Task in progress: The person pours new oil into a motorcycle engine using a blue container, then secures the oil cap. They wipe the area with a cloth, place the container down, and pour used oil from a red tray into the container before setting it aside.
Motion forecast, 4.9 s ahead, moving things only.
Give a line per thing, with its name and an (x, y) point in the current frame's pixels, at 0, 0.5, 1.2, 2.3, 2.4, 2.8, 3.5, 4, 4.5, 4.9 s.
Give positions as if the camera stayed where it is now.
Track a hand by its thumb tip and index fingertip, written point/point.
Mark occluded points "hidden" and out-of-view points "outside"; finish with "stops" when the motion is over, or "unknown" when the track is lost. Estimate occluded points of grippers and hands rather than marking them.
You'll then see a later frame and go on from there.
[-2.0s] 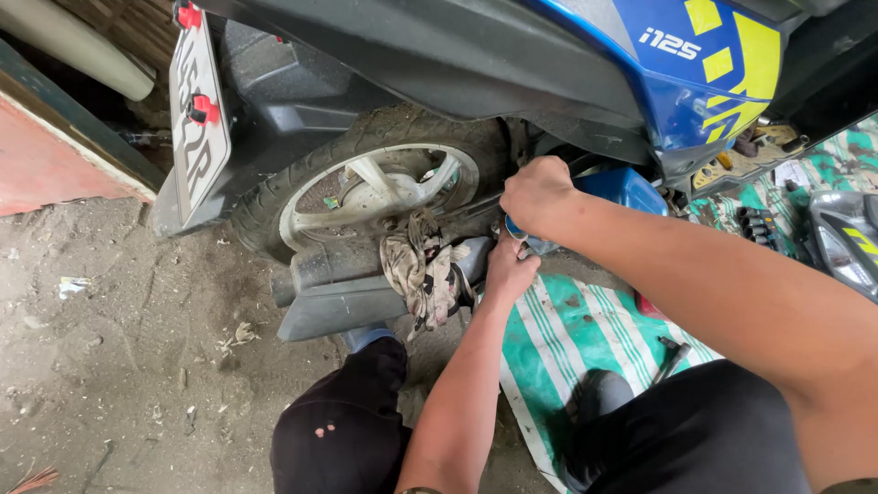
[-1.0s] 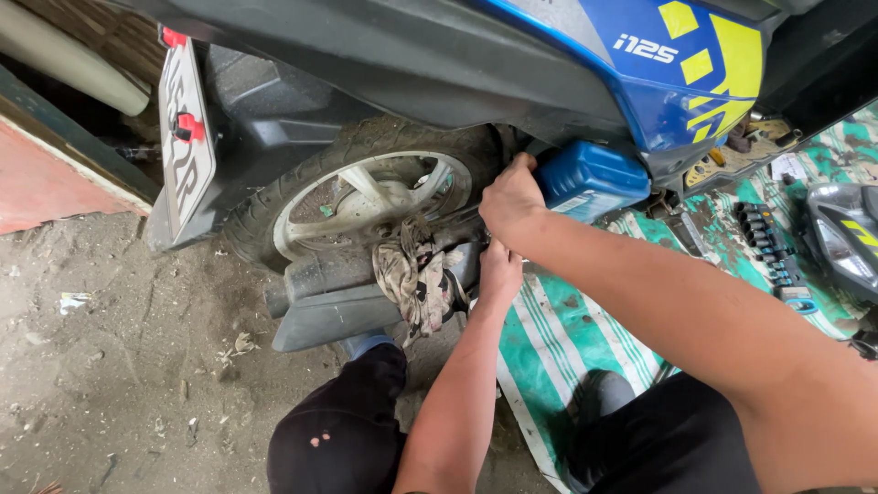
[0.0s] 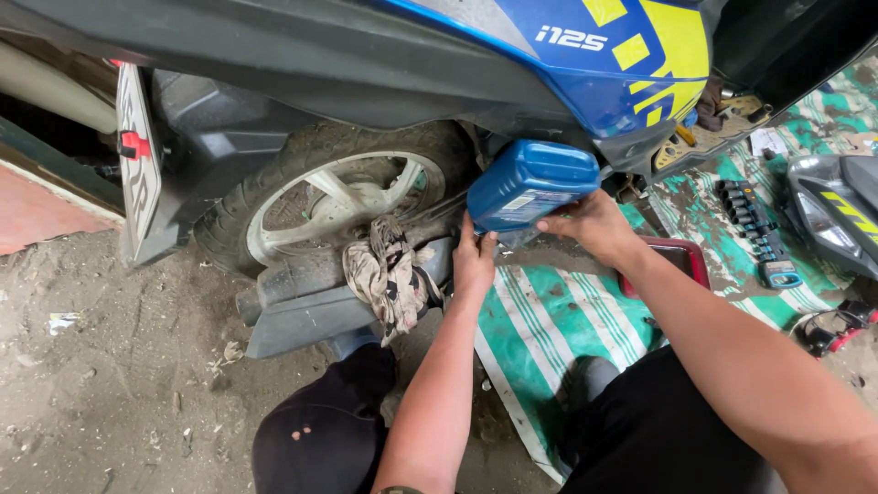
blue oil bottle: (532, 185) (531, 191) (536, 183) (532, 184) (527, 185) (511, 186) stops
left hand: (494, 233)/(471, 210) (490, 234)/(470, 209) (490, 245)/(453, 215) (491, 239)/(485, 224) (491, 242)/(480, 220) (495, 255)/(481, 216) stops
right hand: (536, 228)/(549, 199) (539, 226)/(548, 195) (533, 219)/(545, 212) (528, 221)/(545, 206) (517, 223)/(538, 196) stops

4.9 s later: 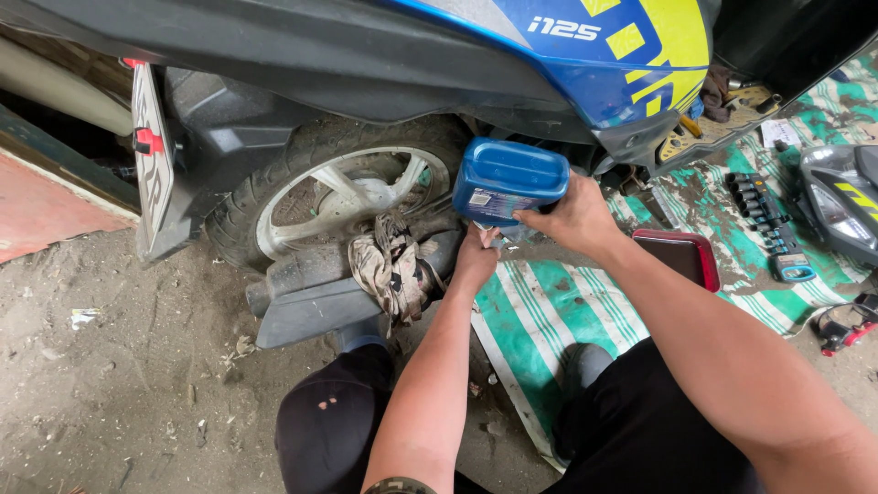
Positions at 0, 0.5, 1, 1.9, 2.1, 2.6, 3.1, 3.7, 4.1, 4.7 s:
left hand: (498, 250)/(484, 212) (497, 250)/(482, 212) (498, 249)/(485, 211) (496, 249)/(482, 210) (499, 247)/(482, 210) (489, 230)/(483, 216) stops

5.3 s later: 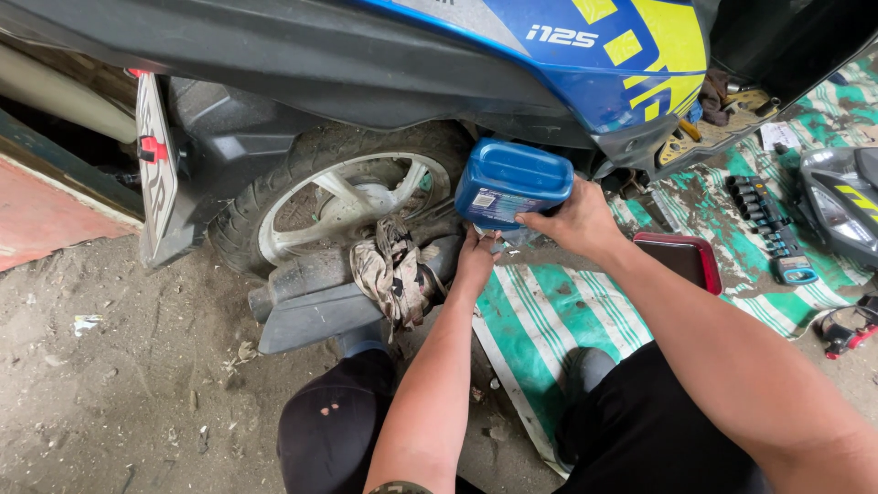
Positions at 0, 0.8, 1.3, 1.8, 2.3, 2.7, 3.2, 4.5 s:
blue oil bottle: (514, 184) (480, 201) (518, 178) (519, 177) (518, 179) (517, 179) (516, 179) (501, 198)
right hand: (515, 222)/(538, 195) (501, 235)/(521, 201) (519, 214)/(541, 190) (519, 214)/(541, 186) (520, 214)/(541, 185) (517, 215)/(539, 187) (518, 216)/(540, 187) (511, 234)/(535, 203)

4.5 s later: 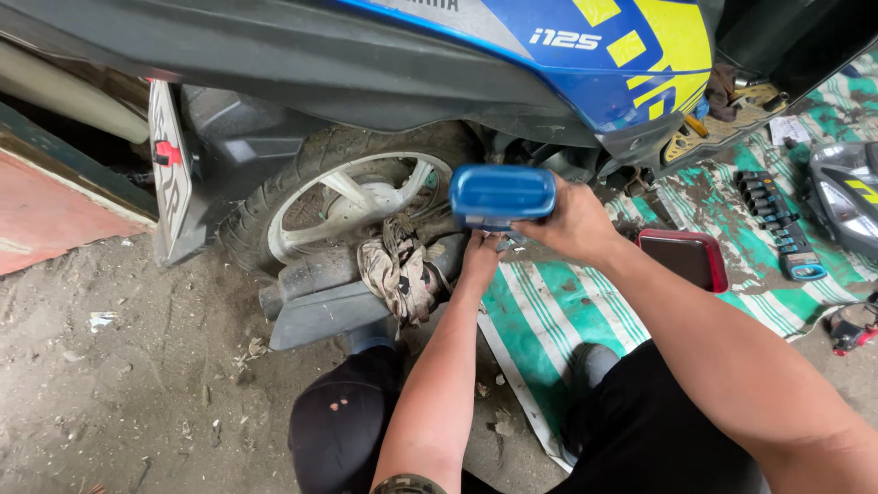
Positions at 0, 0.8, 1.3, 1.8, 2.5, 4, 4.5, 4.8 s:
blue oil bottle: (502, 196) (510, 193) stops

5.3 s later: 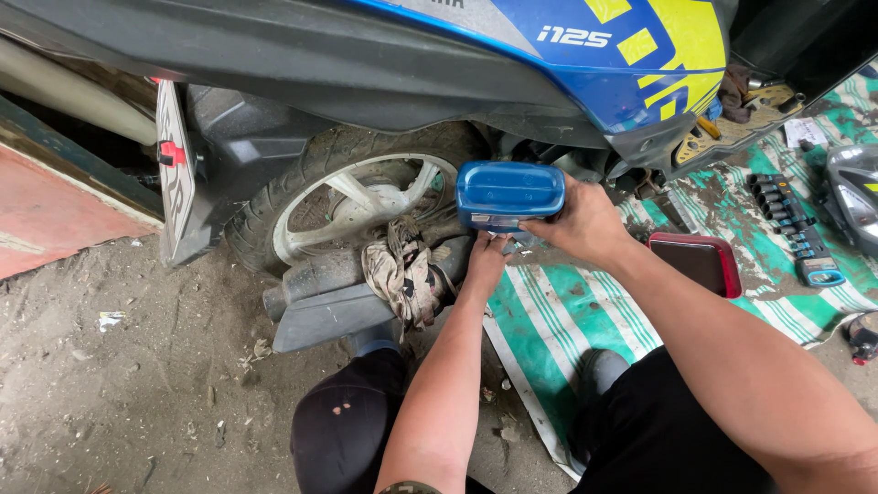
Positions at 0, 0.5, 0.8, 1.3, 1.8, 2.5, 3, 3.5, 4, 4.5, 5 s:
blue oil bottle: (509, 195) (512, 190) (524, 183) (529, 175) (528, 183) (738, 177) (793, 290) (608, 270) (586, 269) (564, 284) (552, 274)
white and blue makeshift funnel: (495, 236) (492, 231) (492, 229) (490, 225) (493, 228) (490, 220) (477, 223) (487, 236) (545, 255) (536, 259) (544, 266)
left hand: (503, 234)/(503, 226) (502, 232)/(493, 225) (502, 233)/(482, 224) (498, 235)/(483, 222) (504, 234)/(485, 222) (507, 231)/(490, 222) (486, 228)/(467, 224) (486, 246)/(467, 243) (554, 262)/(529, 253) (566, 273)/(542, 268) (575, 275)/(540, 268)
right hand: (525, 232)/(546, 200) (528, 228)/(548, 199) (529, 225)/(550, 194) (533, 217)/(558, 189) (536, 225)/(553, 188) (782, 228)/(754, 202) (815, 314)/(779, 306) (628, 278)/(611, 296) (601, 273)/(588, 295) (571, 272)/(565, 301) (578, 267)/(570, 293)

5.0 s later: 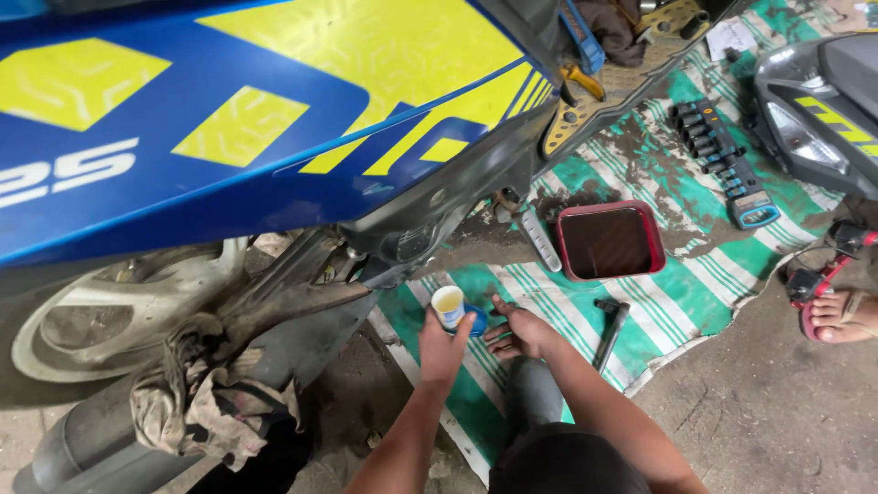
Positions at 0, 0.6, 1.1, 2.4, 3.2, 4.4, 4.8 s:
white and blue makeshift funnel: (449, 306) (444, 304) (441, 321) (488, 318) stops
oil filler cap with dipstick: hidden hidden hidden (772, 178) (375, 307) (374, 302) (421, 248)
left hand: (481, 315)/(446, 307) (474, 308)/(435, 294) (470, 315)/(440, 295) (441, 341)/(410, 297) outside/(408, 468) (367, 450)/(375, 417) (429, 257)/(426, 270)
right hand: (494, 293)/(493, 316) (472, 286)/(479, 295) (587, 251)/(591, 247) (793, 199)/(783, 179) (428, 283)/(422, 271) (482, 377)/(485, 381) outside

